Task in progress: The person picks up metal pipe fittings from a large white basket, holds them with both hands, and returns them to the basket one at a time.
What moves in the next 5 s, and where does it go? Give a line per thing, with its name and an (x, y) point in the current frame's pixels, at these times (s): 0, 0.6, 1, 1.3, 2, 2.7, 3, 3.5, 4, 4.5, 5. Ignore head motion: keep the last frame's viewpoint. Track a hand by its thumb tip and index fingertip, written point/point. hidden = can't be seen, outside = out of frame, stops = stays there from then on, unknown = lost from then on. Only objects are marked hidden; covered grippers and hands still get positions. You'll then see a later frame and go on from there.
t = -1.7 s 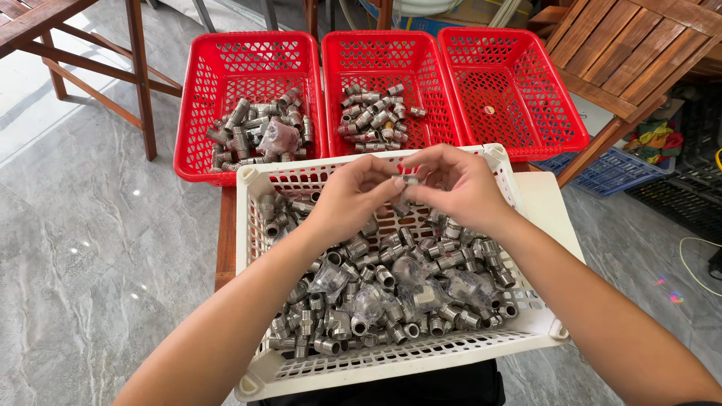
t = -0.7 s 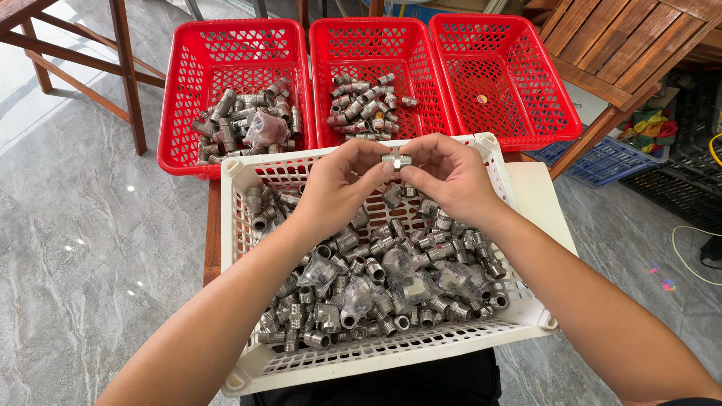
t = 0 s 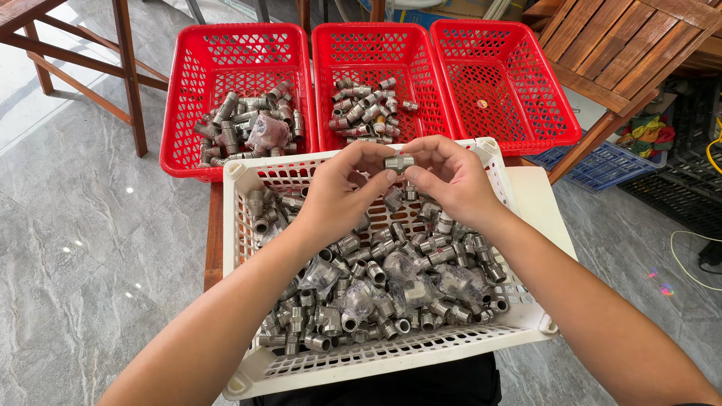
left hand: (398, 174)/(396, 153) (398, 173)/(395, 154) (399, 173)/(398, 156) (397, 171)/(396, 155) (398, 174)/(394, 156) (400, 193)/(388, 181) (404, 180)/(397, 163) (397, 183)/(395, 143) (407, 185)/(394, 153) (406, 176)/(403, 163) (400, 186)/(406, 155)
right hand: (403, 174)/(402, 151) (404, 173)/(401, 155) (404, 177)/(403, 153) (404, 177)/(404, 153) (405, 176)/(404, 153) (398, 180)/(392, 156) (396, 187)/(400, 159) (403, 181)/(404, 154) (413, 177)/(404, 148) (395, 181)/(401, 158) (403, 185)/(404, 165)

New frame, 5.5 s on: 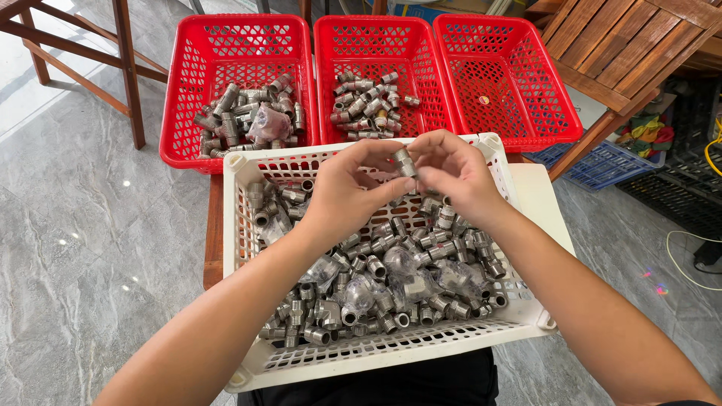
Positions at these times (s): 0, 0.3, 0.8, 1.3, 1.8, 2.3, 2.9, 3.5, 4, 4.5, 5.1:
steel hex nipple fitting: (405, 162) (407, 164) (410, 161) (407, 148) (384, 81) (373, 96) hidden hidden hidden hidden hidden
steel hex nipple fitting: hidden hidden hidden hidden hidden hidden hidden (403, 189) (401, 164) stops
left hand: (412, 186)/(398, 150) (407, 182)/(410, 146) (401, 165)/(402, 156) (405, 160)/(400, 141) (377, 91)/(379, 74) (360, 110)/(363, 112) (404, 187)/(407, 186) (391, 199)/(392, 190) (396, 173)/(395, 154) (401, 177)/(398, 154) (404, 175)/(399, 151)
right hand: (415, 173)/(410, 150) (410, 180)/(414, 160) (405, 174)/(409, 151) (405, 163)/(409, 138) (387, 95)/(385, 71) (384, 106)/(377, 99) (418, 180)/(425, 178) (406, 193)/(416, 182) (406, 174)/(404, 158) (411, 171)/(408, 153) (410, 175)/(410, 154)

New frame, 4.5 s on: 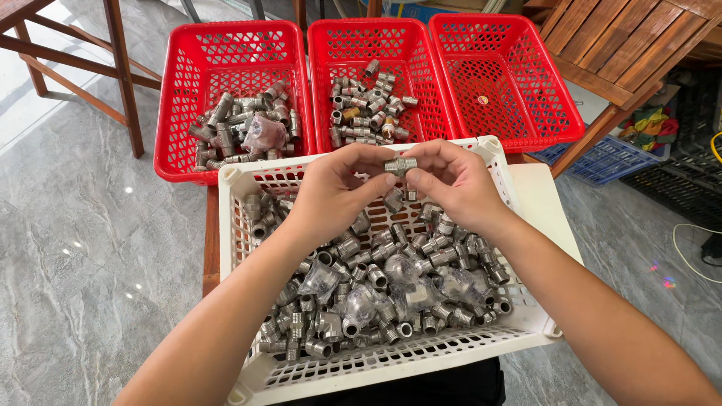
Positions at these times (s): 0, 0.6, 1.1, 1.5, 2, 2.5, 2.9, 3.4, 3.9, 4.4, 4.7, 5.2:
left hand: (397, 183)/(394, 160) (400, 181)/(394, 156) (400, 180)/(397, 155) (400, 175)/(398, 155) (398, 176)/(397, 154) (402, 187)/(397, 169) (411, 186)/(403, 166) (404, 191)/(403, 148) (412, 192)/(398, 153) (404, 171)/(410, 169) (410, 192)/(402, 152) (408, 177)/(407, 170)
right hand: (408, 176)/(405, 157) (407, 180)/(406, 158) (410, 179)/(408, 158) (412, 175)/(411, 154) (410, 178)/(409, 153) (410, 170)/(407, 153) (399, 190)/(402, 163) (406, 187)/(408, 157) (421, 173)/(415, 157) (398, 186)/(407, 160) (420, 168)/(409, 157) (399, 188)/(405, 163)

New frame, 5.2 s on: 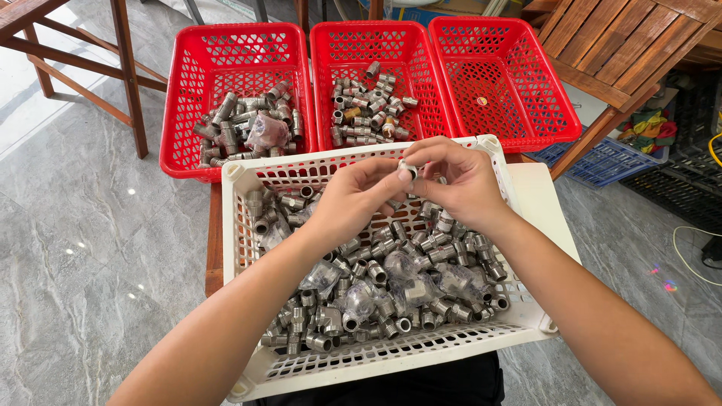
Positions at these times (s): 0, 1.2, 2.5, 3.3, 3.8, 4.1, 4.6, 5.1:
steel hex nipple fitting: (408, 171) (407, 166) (360, 92) hidden hidden hidden hidden hidden
steel hex nipple fitting: hidden hidden hidden hidden (400, 196) (392, 194) (394, 191) (396, 173)
left hand: (407, 174)/(406, 168) (391, 183)/(403, 138) (353, 103)/(352, 89) (390, 198)/(390, 193) (375, 224)/(372, 223) (367, 206)/(366, 205) (390, 202)/(392, 181) (388, 181)/(389, 164)
right hand: (398, 186)/(404, 161) (403, 183)/(407, 155) (363, 104)/(364, 87) (410, 180)/(401, 175) (410, 210)/(408, 183) (411, 205)/(407, 189) (409, 191)/(400, 181) (399, 188)/(400, 164)

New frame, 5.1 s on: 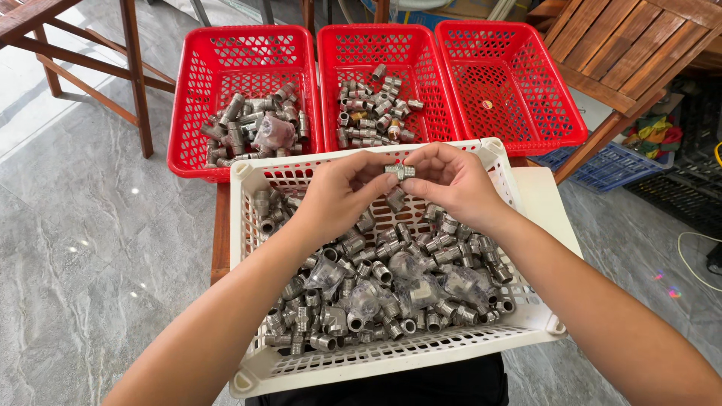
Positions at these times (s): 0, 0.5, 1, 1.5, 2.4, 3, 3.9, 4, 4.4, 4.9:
left hand: (392, 179)/(394, 163) (396, 179)/(396, 161) (395, 179)/(397, 160) (395, 180)/(394, 160) (400, 181)/(395, 154) (395, 181)/(397, 159) (400, 190)/(391, 165) (403, 185)/(393, 159) (405, 198)/(400, 155) (411, 198)/(402, 170)

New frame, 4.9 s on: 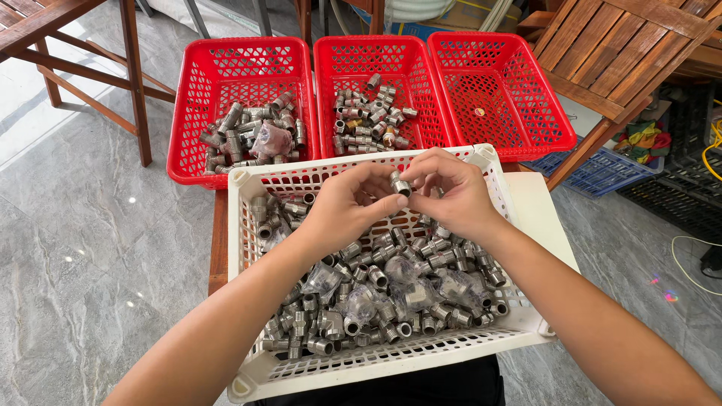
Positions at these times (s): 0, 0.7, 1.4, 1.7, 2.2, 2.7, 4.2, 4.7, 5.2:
steel hex nipple fitting: (400, 184) (405, 183) (402, 180) (403, 169) (379, 109) (368, 121) hidden hidden hidden
left hand: (405, 203)/(397, 177) (404, 193)/(401, 170) (403, 197)/(403, 163) (400, 179)/(393, 152) (372, 119)/(375, 103) (359, 130)/(361, 121) (383, 205)/(385, 182) (385, 196)/(384, 176) (387, 194)/(384, 174)
right hand: (397, 197)/(401, 176) (393, 196)/(401, 175) (395, 194)/(397, 168) (397, 186)/(403, 154) (383, 121)/(379, 104) (376, 129)/(371, 126) (396, 199)/(393, 184) (399, 193)/(397, 178) (400, 193)/(398, 176)

